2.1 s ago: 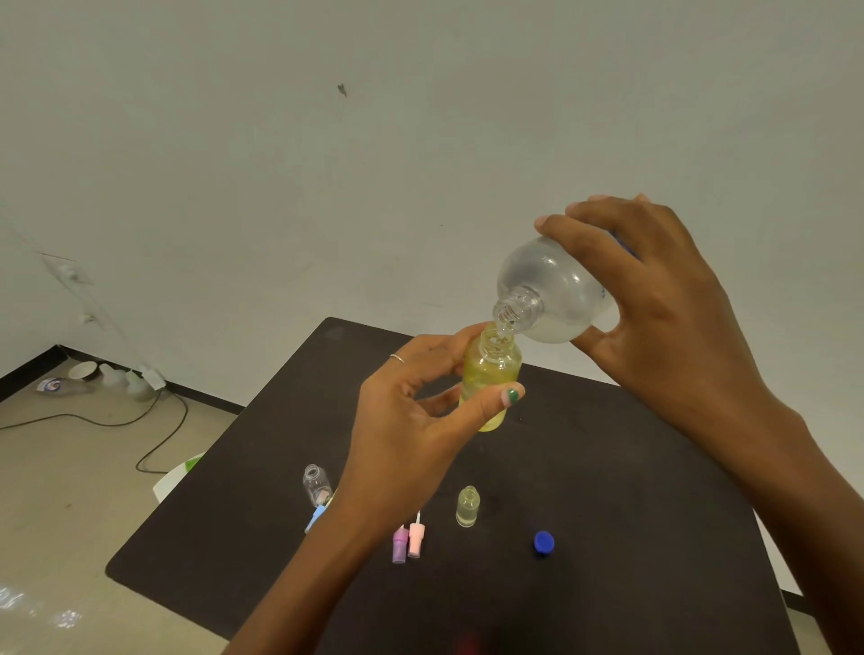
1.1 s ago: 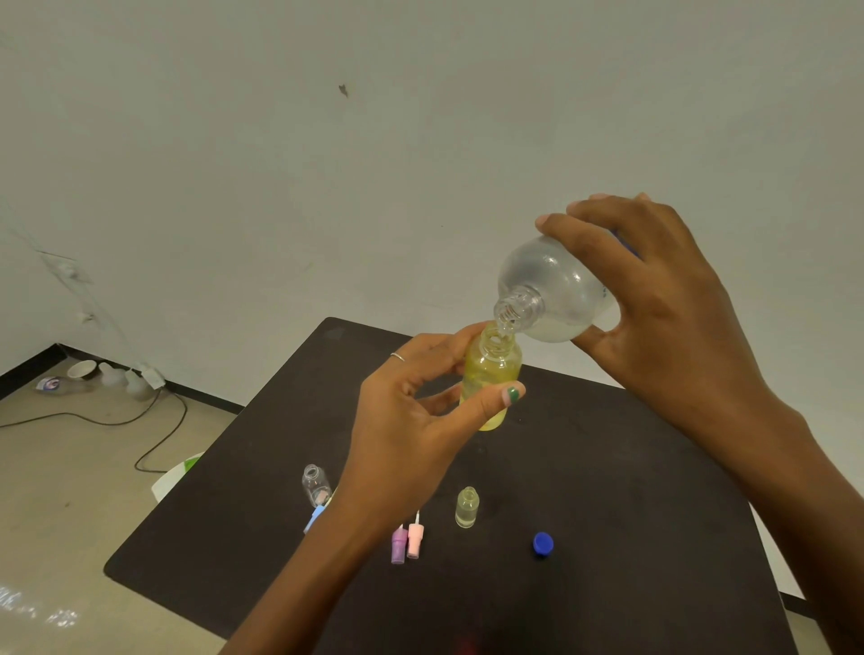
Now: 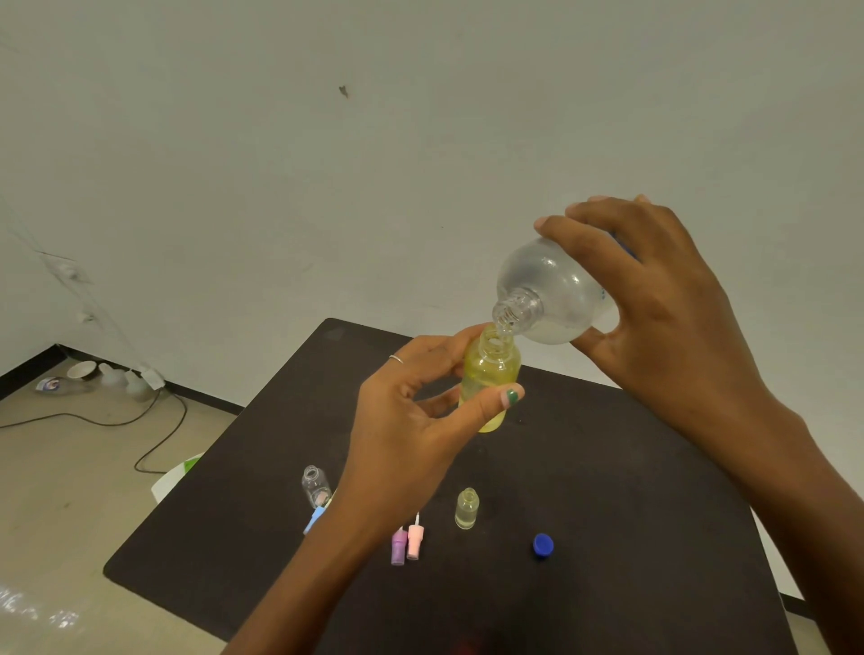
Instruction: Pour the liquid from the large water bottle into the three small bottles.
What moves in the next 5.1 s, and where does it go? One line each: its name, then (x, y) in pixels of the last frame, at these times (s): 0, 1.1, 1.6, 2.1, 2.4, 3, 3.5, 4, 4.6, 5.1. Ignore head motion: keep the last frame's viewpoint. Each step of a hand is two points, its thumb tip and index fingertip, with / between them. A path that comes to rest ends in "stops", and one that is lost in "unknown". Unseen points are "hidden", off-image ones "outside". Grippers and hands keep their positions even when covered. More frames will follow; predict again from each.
large clear water bottle: (558, 286) (559, 283) (560, 284) (560, 284) (559, 284) (559, 283) (558, 282) (557, 286) (534, 327) (528, 391)
small yellow bottle: (489, 380) (491, 376) (492, 376) (492, 377) (491, 377) (492, 376) (491, 374) (489, 375) (472, 385) (431, 434)
left hand: (512, 391)/(502, 338) (515, 387)/(506, 336) (517, 388)/(508, 335) (516, 390)/(505, 338) (513, 389)/(503, 337) (513, 388)/(503, 337) (514, 385)/(503, 337) (512, 386)/(504, 337) (498, 399)/(493, 348) (449, 447)/(437, 412)
right hand: (560, 312)/(550, 229) (562, 307)/(553, 225) (560, 309)/(552, 225) (563, 306)/(552, 227) (560, 308)/(550, 227) (562, 305)/(552, 224) (561, 306)/(551, 222) (557, 310)/(545, 226) (509, 362)/(527, 279) (490, 424)/(520, 354)

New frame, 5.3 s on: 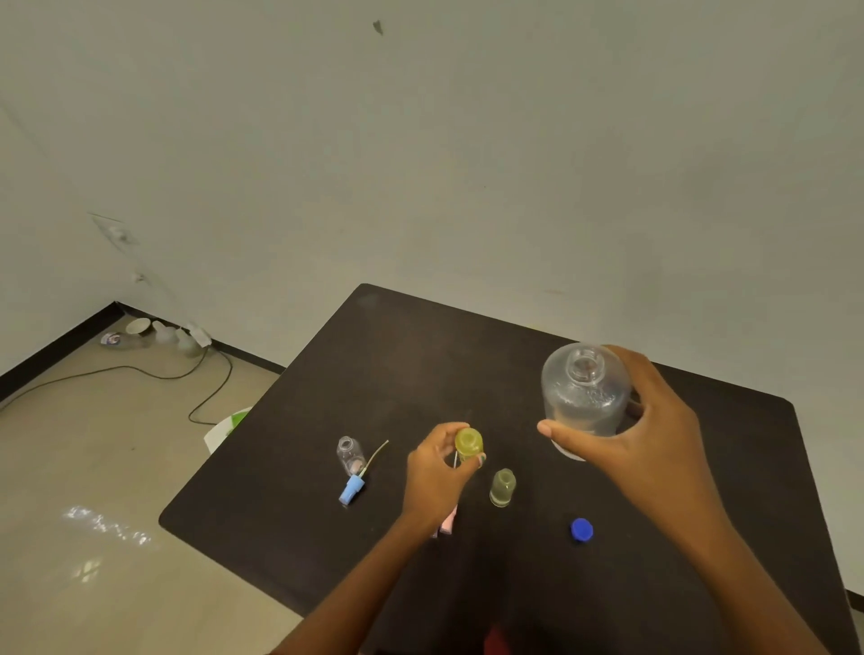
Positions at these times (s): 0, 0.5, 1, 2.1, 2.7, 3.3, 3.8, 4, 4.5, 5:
large clear water bottle: (586, 396) (588, 397) (588, 399) (545, 392) (551, 385) (589, 320) (585, 301) (585, 297) (589, 289) (590, 278)
small yellow bottle: (468, 447) (482, 455) (484, 459) (484, 468) stops
small clear bottle: (351, 455) (351, 455) (351, 455) (351, 455) (369, 411) (495, 380) (516, 386) (514, 381) (517, 380) (518, 374)
left hand: (484, 458)/(475, 429) (489, 470)/(484, 443) (486, 475)/(478, 437) (374, 456)/(342, 441) (382, 408)/(360, 390) (519, 388)/(500, 341) (547, 392)/(533, 337) (546, 388)/(529, 329) (547, 387)/(534, 341) (547, 378)/(533, 325)
right hand: (540, 430)/(578, 355) (546, 428)/(582, 358) (548, 428)/(585, 360) (505, 426)/(540, 353) (510, 420)/(544, 347) (543, 365)/(585, 276) (544, 349)/(577, 247) (551, 342)/(580, 238) (560, 327)/(583, 229) (569, 321)/(581, 218)

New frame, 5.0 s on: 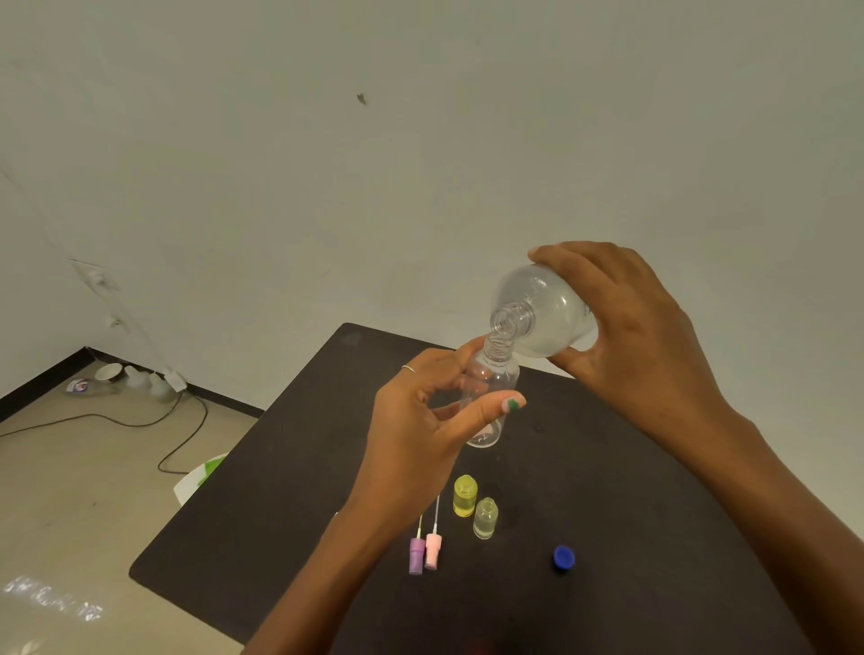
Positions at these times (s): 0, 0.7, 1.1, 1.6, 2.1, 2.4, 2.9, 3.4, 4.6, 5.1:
large clear water bottle: (547, 309) (547, 301) (546, 298) (546, 294) (545, 290) (544, 288) (547, 286) (547, 285) (546, 280) (546, 278)
left hand: (512, 393)/(500, 350) (514, 390)/(502, 345) (511, 387)/(504, 340) (513, 385)/(502, 335) (513, 381)/(503, 337) (511, 378)/(500, 334) stops
right hand: (532, 347)/(536, 260) (537, 335)/(535, 249) (540, 331)/(534, 245) (541, 325)/(536, 242) (541, 317)/(538, 235) (540, 317)/(536, 230) (544, 315)/(540, 228) (544, 316)/(539, 227) (544, 311)/(536, 222) (547, 307)/(538, 220)

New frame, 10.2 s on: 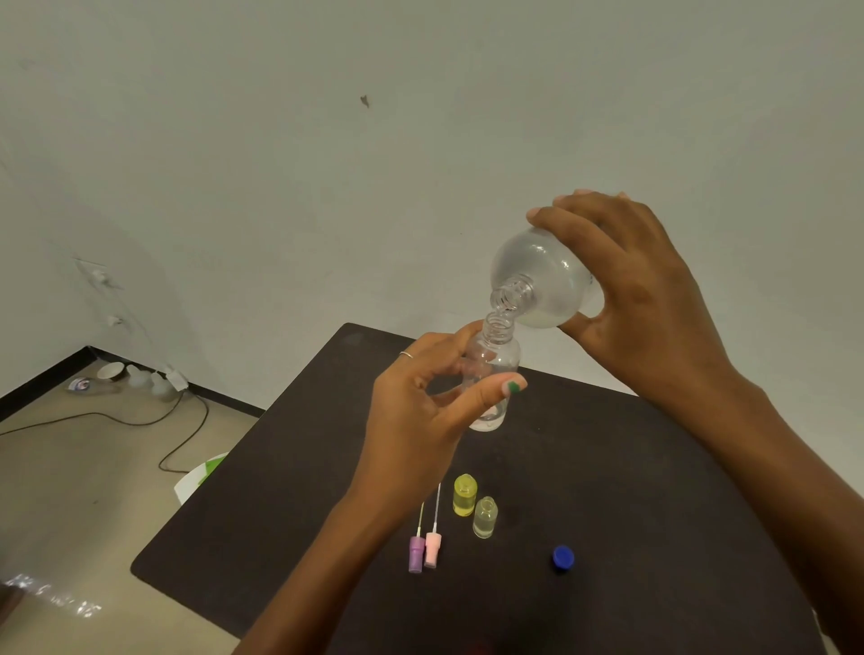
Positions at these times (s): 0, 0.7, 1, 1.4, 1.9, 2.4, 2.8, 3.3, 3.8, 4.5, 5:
right hand: (538, 305)/(540, 217) (547, 296)/(542, 211) (550, 297)/(542, 210) (549, 297)/(543, 212) (551, 296)/(544, 212) (550, 295)/(543, 211) (553, 292)/(545, 209) (553, 291)/(546, 208) (552, 290)/(543, 208) (549, 289)/(538, 205) (546, 287)/(537, 203)

